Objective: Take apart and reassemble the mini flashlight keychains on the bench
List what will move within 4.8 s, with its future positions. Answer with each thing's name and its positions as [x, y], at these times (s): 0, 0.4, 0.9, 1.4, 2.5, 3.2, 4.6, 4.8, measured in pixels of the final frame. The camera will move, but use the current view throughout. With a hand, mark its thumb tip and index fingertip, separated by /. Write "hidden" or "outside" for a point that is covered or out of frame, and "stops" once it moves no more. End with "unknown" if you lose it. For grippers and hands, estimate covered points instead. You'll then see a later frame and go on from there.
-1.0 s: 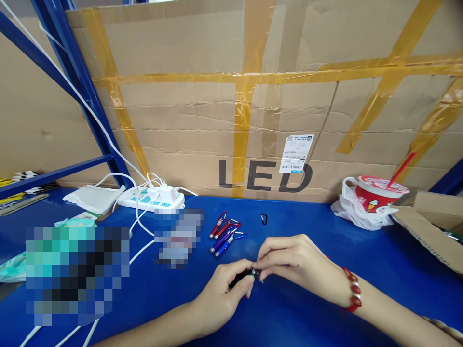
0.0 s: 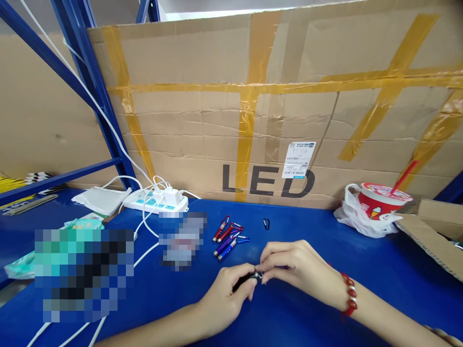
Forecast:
black mini flashlight keychain: [247, 278] [246, 277] [250, 285] [249, 280] [251, 285] [253, 291] stops
left hand: [259, 277]/[259, 295] [258, 276]/[262, 289] [256, 284]/[257, 301] [254, 283]/[262, 293] [256, 289]/[264, 302] [256, 293]/[270, 302] [257, 291]/[267, 301] [259, 290]/[267, 302]
right hand: [259, 276]/[258, 278] [258, 272]/[257, 277] [263, 282]/[258, 282] [267, 279]/[256, 277] [266, 286]/[265, 286] [258, 291]/[267, 293] [258, 287]/[266, 289] [258, 287]/[266, 289]

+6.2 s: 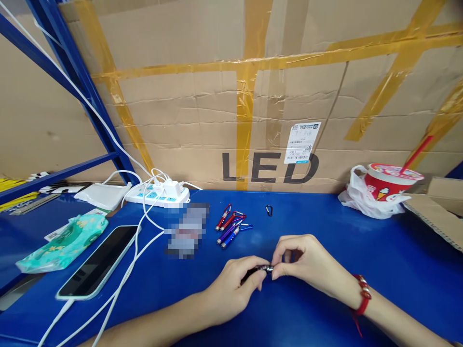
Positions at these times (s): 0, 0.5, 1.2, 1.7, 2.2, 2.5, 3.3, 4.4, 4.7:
left hand: [265, 272]/[275, 277] [265, 280]/[270, 285] [266, 277]/[272, 274] [262, 271]/[267, 273] [263, 267]/[271, 274] [263, 269]/[270, 278] [264, 275]/[265, 279] [266, 277]/[261, 280] [266, 275]/[265, 277]
right hand: [265, 271]/[274, 272] [263, 277]/[274, 280] [262, 275]/[273, 279] [263, 269]/[270, 270] [272, 265]/[265, 266] [275, 265]/[266, 267] [267, 270]/[270, 276] [263, 271]/[270, 275] [265, 269]/[270, 271]

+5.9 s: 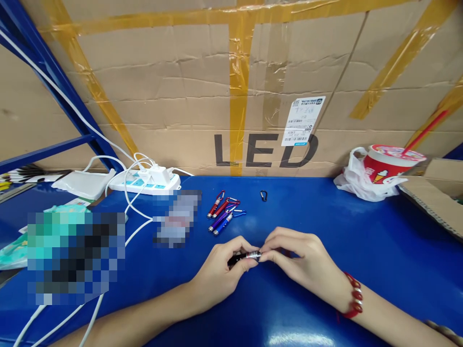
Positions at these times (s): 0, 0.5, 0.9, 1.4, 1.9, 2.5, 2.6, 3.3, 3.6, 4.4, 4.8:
left hand: [255, 260]/[258, 262] [256, 258]/[262, 253] [252, 249]/[260, 247] [255, 259]/[252, 262] [252, 258]/[261, 254] [257, 262]/[257, 264] [258, 264]/[256, 267] [257, 258]/[263, 252] [256, 256]/[261, 263] [258, 263]/[263, 275] [253, 256]/[266, 258]
right hand: [262, 252]/[262, 261] [253, 255]/[261, 262] [257, 247]/[257, 254] [258, 255]/[261, 260] [253, 261]/[261, 269] [263, 259]/[263, 264] [263, 261]/[263, 266] [255, 259]/[263, 264] [256, 259]/[259, 262] [255, 268]/[267, 271] [252, 259]/[267, 270]

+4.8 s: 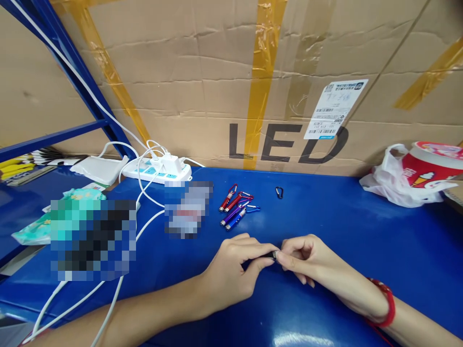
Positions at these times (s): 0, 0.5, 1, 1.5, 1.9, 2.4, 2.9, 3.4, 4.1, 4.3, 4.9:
left hand: [271, 257]/[285, 260] [269, 253]/[279, 263] [268, 257]/[277, 260] [268, 260]/[269, 265] [267, 253]/[278, 254] [271, 262]/[276, 265] [271, 268]/[267, 269] [276, 266]/[270, 265] [266, 257]/[277, 261] [265, 260]/[278, 260] [266, 256]/[274, 262]
right hand: [270, 260]/[285, 273] [280, 253]/[276, 254] [281, 251]/[277, 258] [269, 260]/[279, 269] [272, 251]/[277, 258] [284, 257]/[278, 262] [273, 263]/[276, 268] [276, 256]/[280, 260] [282, 259]/[282, 260] [285, 261]/[284, 263] [274, 255]/[282, 260]

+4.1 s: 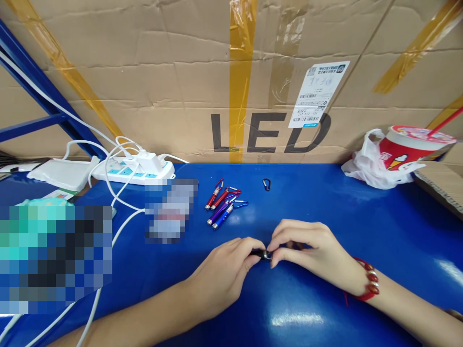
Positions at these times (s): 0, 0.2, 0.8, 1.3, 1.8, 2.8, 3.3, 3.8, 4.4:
black mini flashlight keychain: [255, 253] [255, 254] [250, 255] [249, 253] [250, 254] [248, 251] [245, 247] [237, 237] [232, 230]
left hand: [253, 256]/[265, 258] [253, 258]/[267, 257] [254, 254]/[262, 260] [257, 255]/[270, 254] [258, 255]/[269, 259] [258, 253]/[267, 250] [253, 249]/[262, 248] [249, 236]/[252, 232] [244, 227]/[246, 221]
right hand: [269, 258]/[270, 258] [272, 259]/[272, 260] [261, 254]/[270, 257] [259, 254]/[267, 259] [280, 251]/[270, 256] [262, 251]/[270, 256] [273, 252]/[265, 249] [276, 236]/[300, 264] [289, 218]/[304, 253]

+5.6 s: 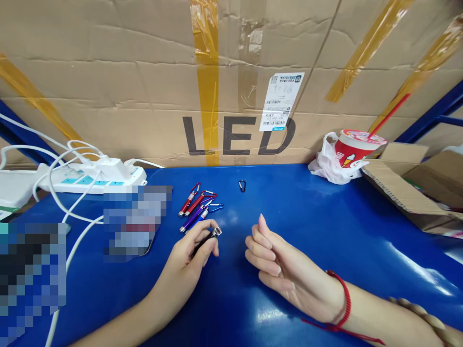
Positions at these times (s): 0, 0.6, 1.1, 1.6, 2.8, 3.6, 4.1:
black mini flashlight keychain: [206, 239] [206, 241] [206, 240] [206, 240] [205, 241] [205, 242] [213, 258]
left hand: [216, 236]/[220, 226] [216, 235]/[220, 227] [216, 235]/[220, 227] [216, 236]/[220, 227] [216, 237]/[220, 229] [215, 238]/[222, 232] [223, 257]/[236, 250]
right hand: [257, 213]/[266, 247] [251, 222]/[251, 252] [246, 239]/[231, 238] [244, 240]/[245, 255] [238, 248]/[227, 249] [231, 254]/[226, 262] [238, 263]/[228, 261]

